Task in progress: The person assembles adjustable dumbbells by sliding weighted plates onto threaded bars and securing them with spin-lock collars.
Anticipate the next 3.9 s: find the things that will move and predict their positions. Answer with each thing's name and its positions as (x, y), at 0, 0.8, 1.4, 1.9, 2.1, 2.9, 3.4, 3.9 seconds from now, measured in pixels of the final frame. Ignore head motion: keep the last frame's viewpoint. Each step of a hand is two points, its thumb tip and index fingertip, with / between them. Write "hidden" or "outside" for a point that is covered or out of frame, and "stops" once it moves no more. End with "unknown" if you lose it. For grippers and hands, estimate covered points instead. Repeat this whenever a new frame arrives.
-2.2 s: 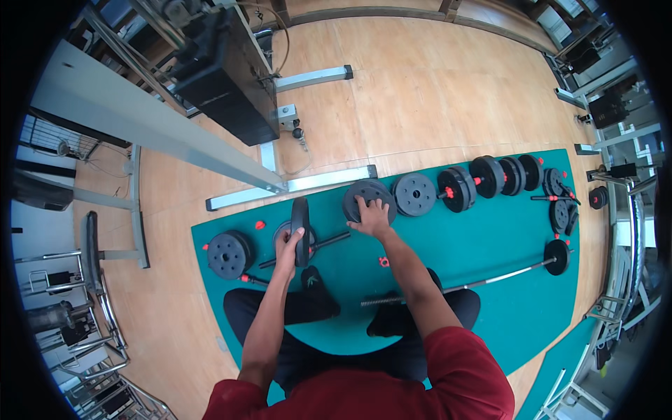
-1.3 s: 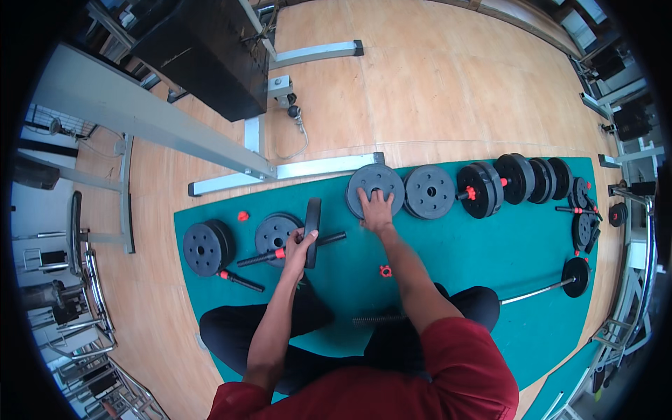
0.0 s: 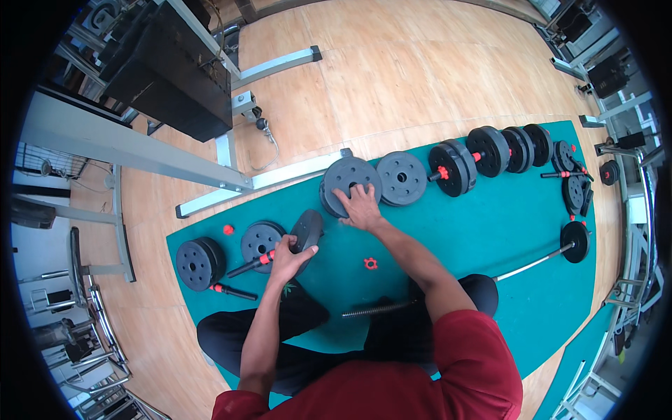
dark grey weight plate: (304, 237) (330, 219) (333, 228) (362, 187) (397, 172) (407, 173) stops
dark grey weight plate: (352, 186) (405, 175) (403, 175) (408, 174) hidden hidden hidden hidden
left hand: (312, 248)/(295, 241) (342, 244)/(318, 223) (345, 250)/(321, 233) (379, 219)/(360, 184) (406, 209)/(398, 175) (399, 210)/(408, 178) (327, 238)/(327, 213) (271, 292)/(253, 273)
right hand: (344, 221)/(335, 188) (397, 206)/(391, 179) (392, 203)/(388, 178) (429, 195)/(442, 187) (414, 218)/(428, 212) (383, 256)/(397, 232) (350, 240)/(353, 227) (297, 253)/(280, 246)

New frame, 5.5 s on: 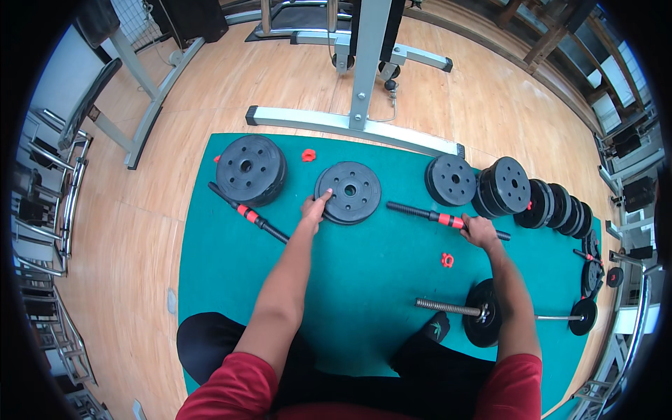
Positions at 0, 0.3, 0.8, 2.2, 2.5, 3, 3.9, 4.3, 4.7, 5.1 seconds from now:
dark grey weight plate: (349, 191) (350, 191) (347, 190) (368, 203) (374, 196) (372, 198) (381, 199) (381, 207) (378, 207) (384, 199)
dark grey weight plate: hidden hidden hidden (351, 189) (360, 190) (358, 189) (368, 194) (366, 205) (363, 206) (371, 190)
black and red dumbbell bar: (449, 220) (447, 227) (446, 227) (445, 226) (439, 225) (437, 221) (399, 215) stops
left hand: (332, 192)/(316, 197) (337, 194)/(317, 194) (326, 194)/(316, 204) (367, 200)/(337, 185) (376, 203)/(350, 184) (375, 205)/(346, 184) (383, 208)/(356, 185) (344, 211)/(351, 184) (351, 207)/(348, 190) (385, 218)/(359, 180)
right hand: (462, 233)/(466, 222) (454, 235)/(458, 225) (350, 230)/(335, 193) (443, 237)/(447, 218) (443, 235)/(442, 220) (436, 231)/(437, 216) (392, 222)/(397, 210) (391, 218)/(396, 207) (387, 216)/(387, 204) (388, 220)/(389, 207)

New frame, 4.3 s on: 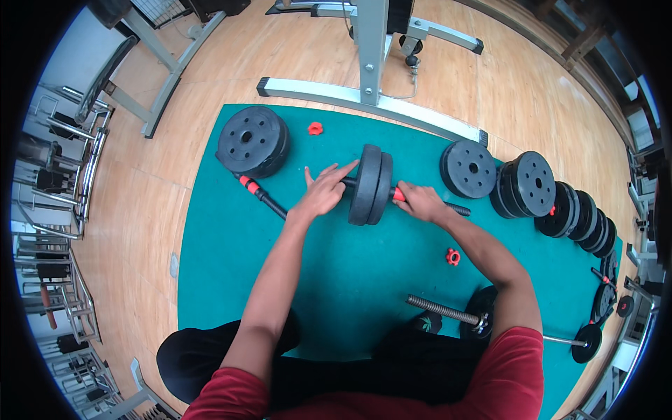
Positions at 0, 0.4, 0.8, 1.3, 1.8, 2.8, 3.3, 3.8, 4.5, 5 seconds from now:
dark grey weight plate: (381, 189) (380, 189) (383, 180) (384, 174) (373, 201) (352, 198) (345, 189) (362, 195) (359, 197) (367, 192)
dark grey weight plate: (365, 185) (364, 186) (370, 169) (373, 160) (383, 191) (370, 184) (373, 186) (377, 195) (374, 199) (384, 195)
black and red dumbbell bar: (405, 196) (403, 196) (401, 199) (413, 230) (472, 218) (437, 190) (425, 183) (406, 196) (406, 205) (414, 200)
left hand: (341, 190)/(352, 161) (350, 186)/(349, 167) (384, 201)/(356, 158) (375, 191)/(362, 148) (351, 190)/(386, 176) (345, 173)/(363, 160) (337, 183)/(339, 176) (351, 183)/(348, 185) (352, 202)/(348, 191) (354, 197)/(353, 191)
right hand: (395, 202)/(402, 190) (390, 199)/(392, 186) (392, 203)/(395, 190) (403, 229)/(411, 224) (462, 223)/(463, 211) (425, 198)/(425, 186) (418, 192)/(416, 181) (397, 204)/(400, 194) (395, 211)/(398, 198) (448, 256)/(450, 241)

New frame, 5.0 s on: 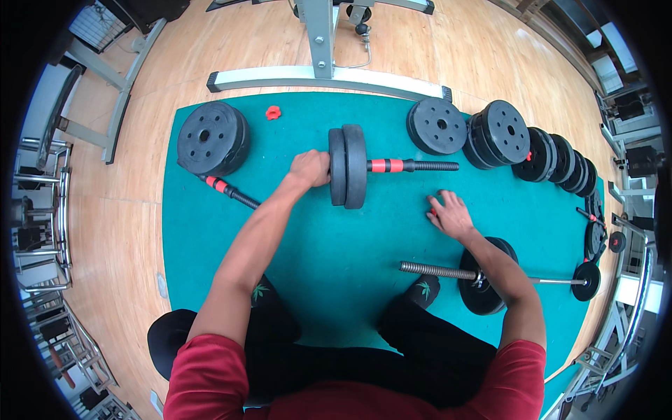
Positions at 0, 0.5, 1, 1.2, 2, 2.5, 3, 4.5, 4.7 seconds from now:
dark grey weight plate: (355, 167) (348, 166) (362, 168) (369, 166) (353, 163) stops
red spin-lock collar: (433, 212) (447, 201) (345, 165) (349, 161) (319, 164) (321, 161) (294, 172) (305, 172) (307, 175)
left hand: (324, 174)/(322, 168) (324, 175)/(321, 167) (330, 175)/(330, 163) (338, 175)/(337, 163) (324, 175)/(319, 151) (326, 172)/(321, 151) (305, 184)/(299, 164) (306, 163)/(308, 165) (297, 160)/(304, 160)
right hand: (432, 216)/(431, 201) (452, 211)/(449, 194) (351, 174)/(345, 155) (351, 172)/(343, 154) (323, 172)/(315, 128) (376, 180)/(371, 165) (365, 171)/(368, 165) (364, 168)/(367, 164) unknown

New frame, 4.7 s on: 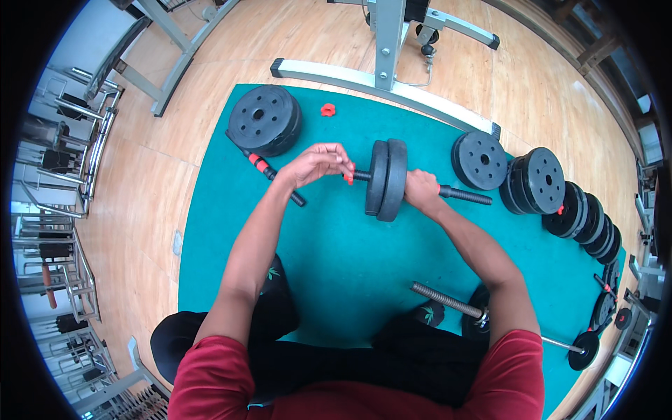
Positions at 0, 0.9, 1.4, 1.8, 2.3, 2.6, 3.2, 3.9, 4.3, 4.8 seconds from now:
red spin-lock collar: (349, 175) (357, 175) (359, 177) (360, 177) (362, 178) (362, 178) (365, 178) (367, 178) (364, 180) (364, 175)
left hand: (342, 160)/(349, 161) (331, 122)/(338, 146) (348, 135)/(355, 146) (357, 151)/(359, 163) (347, 140)/(355, 155) (362, 157)/(359, 168) (364, 157)/(364, 162) (361, 187)/(364, 180) (366, 186)/(363, 184) (360, 182)/(364, 165)

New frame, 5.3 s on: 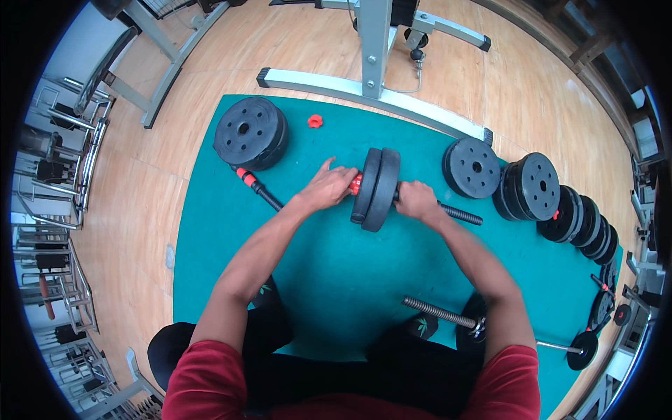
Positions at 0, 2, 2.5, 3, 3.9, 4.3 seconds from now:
dark grey weight plate: (366, 187) (354, 181) (346, 184) (334, 188) (341, 187) (342, 187)
dark grey weight plate: (383, 190) (370, 184) (365, 187) (353, 192) (358, 190) (360, 190)
black and red dumbbell bar: (412, 199) (406, 192) (402, 195) stops
dark grey weight plate: (475, 168) (474, 166) (476, 174) (491, 192) (465, 206) (433, 203)
left hand: (349, 191)/(354, 176) (345, 185)/(350, 177) (339, 191)/(344, 184) (326, 197)/(332, 190) (332, 193)/(335, 187) (333, 193)/(337, 186)
right hand: (396, 205)/(403, 195) (447, 188)/(467, 148) (457, 197)/(469, 155) (490, 199)/(494, 172) (469, 206)/(481, 187) (425, 202)/(449, 178)

